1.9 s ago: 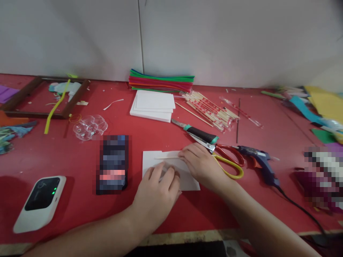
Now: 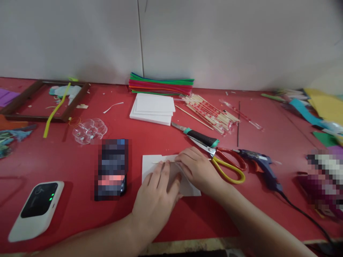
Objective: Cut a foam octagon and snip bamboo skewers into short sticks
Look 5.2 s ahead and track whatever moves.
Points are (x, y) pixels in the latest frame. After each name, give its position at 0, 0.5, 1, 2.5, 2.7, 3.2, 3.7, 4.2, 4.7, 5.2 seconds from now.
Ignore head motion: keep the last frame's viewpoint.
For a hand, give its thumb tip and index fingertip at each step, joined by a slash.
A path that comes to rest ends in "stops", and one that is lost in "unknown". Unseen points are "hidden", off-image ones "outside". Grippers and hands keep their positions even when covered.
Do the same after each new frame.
bamboo skewer: (176, 161) (182, 161) (181, 161) (178, 158) (182, 158) (184, 157) (184, 157) (171, 157) (175, 156) (175, 156)
green and black utility knife: (198, 136) (198, 136) (191, 133) (196, 134) (196, 134) (186, 129) (181, 126) (180, 148) (183, 151) (183, 152)
right hand: (178, 160)/(176, 165) (192, 144)/(190, 141) (185, 138)/(188, 131) (181, 158)/(178, 160) (179, 149)/(179, 150) (184, 131)/(183, 129) (186, 128)/(182, 130) (174, 151)/(173, 149) (181, 155)/(181, 155) (180, 155)/(181, 156)

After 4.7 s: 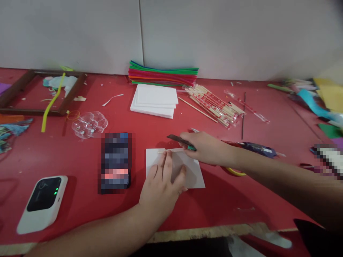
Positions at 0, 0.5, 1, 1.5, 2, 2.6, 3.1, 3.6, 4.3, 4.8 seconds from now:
bamboo skewer: (179, 150) (179, 150) (176, 150) (171, 150) hidden hidden hidden hidden (171, 150) (175, 150)
green and black utility knife: (189, 145) (188, 145) (174, 142) (190, 142) (190, 143) (190, 143) (191, 143) (190, 144) (193, 144) (198, 144)
left hand: (184, 184)/(184, 167) (185, 184)/(184, 166) (185, 185)/(185, 166) (186, 185)/(186, 165) (185, 185)/(182, 168) (185, 184)/(177, 168) (185, 184)/(178, 169) (186, 187)/(177, 170) (193, 200)/(176, 171) (193, 201)/(175, 173)
right hand: (185, 149)/(185, 149) (184, 149)/(186, 150) (177, 145)/(176, 148) (176, 148)/(172, 150) (175, 150)/(171, 152) (174, 149)/(172, 153) (177, 148)/(175, 152) (175, 148)/(172, 151) (178, 148)/(176, 151) (182, 148)/(180, 152)

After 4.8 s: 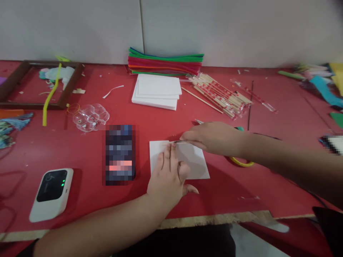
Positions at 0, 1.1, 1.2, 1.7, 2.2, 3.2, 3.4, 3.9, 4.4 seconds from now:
bamboo skewer: (180, 143) (186, 142) (188, 142) (178, 143) (185, 143) (180, 143) (180, 142) (180, 142) (176, 142)
green and black utility knife: (205, 136) (214, 136) (187, 136) (199, 136) (197, 140) (193, 142) (193, 142) (188, 140) (177, 138)
left hand: (198, 191)/(179, 165) (196, 190)/(180, 166) (197, 190)/(180, 166) (195, 188)/(181, 167) (194, 187)/(181, 167) (191, 177)/(180, 154) (191, 177)/(178, 150) (191, 176)/(178, 154) (190, 175)/(178, 154)
right hand: (186, 140)/(184, 144) (196, 139)/(192, 141) (197, 137)/(192, 139) (186, 140)/(177, 141) (191, 141)/(190, 140) (187, 142)/(187, 144) (187, 141)/(185, 142) (185, 142)/(187, 144) (193, 142)/(187, 142)

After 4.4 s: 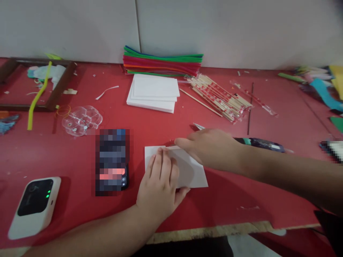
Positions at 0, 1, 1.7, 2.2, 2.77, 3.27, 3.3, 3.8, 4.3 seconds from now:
green and black utility knife: (174, 143) (208, 144) (212, 143) (215, 143) (216, 142) (210, 144) (210, 144) (210, 144) (213, 143)
left hand: (187, 183)/(174, 160) (187, 183)/(175, 159) (186, 182)/(173, 155) (186, 182)/(173, 155) (186, 183)/(173, 155) (187, 183)/(173, 154) (187, 183)/(173, 154) (195, 191)/(171, 153) (197, 194)/(171, 153)
right hand: (190, 148)/(184, 148) (186, 149)/(176, 147) (191, 148)/(181, 147) (191, 148)/(181, 146) (193, 148)/(187, 147) (188, 148)/(181, 146) (187, 147)/(180, 146) (190, 148)/(178, 147) (193, 148)/(183, 148)

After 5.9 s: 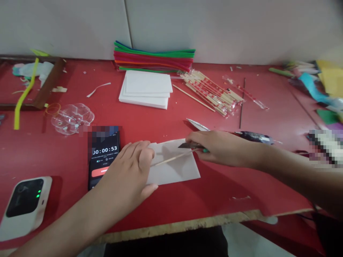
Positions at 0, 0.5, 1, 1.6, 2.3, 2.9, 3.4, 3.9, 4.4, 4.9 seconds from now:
white foam sheet: (170, 161) (169, 163) (177, 167) (179, 169) (174, 171) (179, 169) (179, 169) (176, 169) (168, 165) (172, 168)
bamboo skewer: (181, 155) (192, 149) (188, 156) (189, 158) (183, 157) (180, 156) (181, 157) (179, 160) (174, 155) (164, 161)
green and black utility knife: (199, 147) (215, 149) (210, 153) (209, 157) (205, 158) (202, 158) (203, 159) (203, 159) (194, 150) (184, 157)
left hand: (150, 180)/(153, 160) (156, 181)/(151, 173) (161, 182)/(158, 170) (180, 207)/(170, 166) (176, 205)/(165, 169) (184, 210)/(172, 166) (185, 209)/(171, 166) (176, 204)/(174, 177) (187, 209)/(178, 175) (181, 202)/(181, 177)
right hand: (199, 151)/(192, 148) (206, 154)/(202, 153) (201, 156)/(196, 153) (202, 158)/(194, 158) unknown

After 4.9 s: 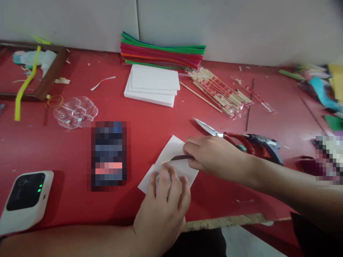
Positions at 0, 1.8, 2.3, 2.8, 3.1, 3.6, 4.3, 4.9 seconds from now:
bamboo skewer: (168, 161) (175, 155) (185, 154) (185, 153) (183, 154) (181, 153) (183, 153) (172, 154)
green and black utility knife: (189, 157) (203, 153) (242, 147) (224, 147) (211, 147) (206, 157) (197, 142) (190, 142)
scissors with red and yellow handles: (222, 135) (222, 135) (222, 140) (212, 127) (205, 118) stops
left hand: (185, 203)/(185, 178) (184, 194)/(178, 171) (183, 195)/(177, 173) (183, 194)/(177, 173) stops
right hand: (193, 155)/(191, 155) (189, 156)/(185, 156) (236, 152)/(237, 145) unknown

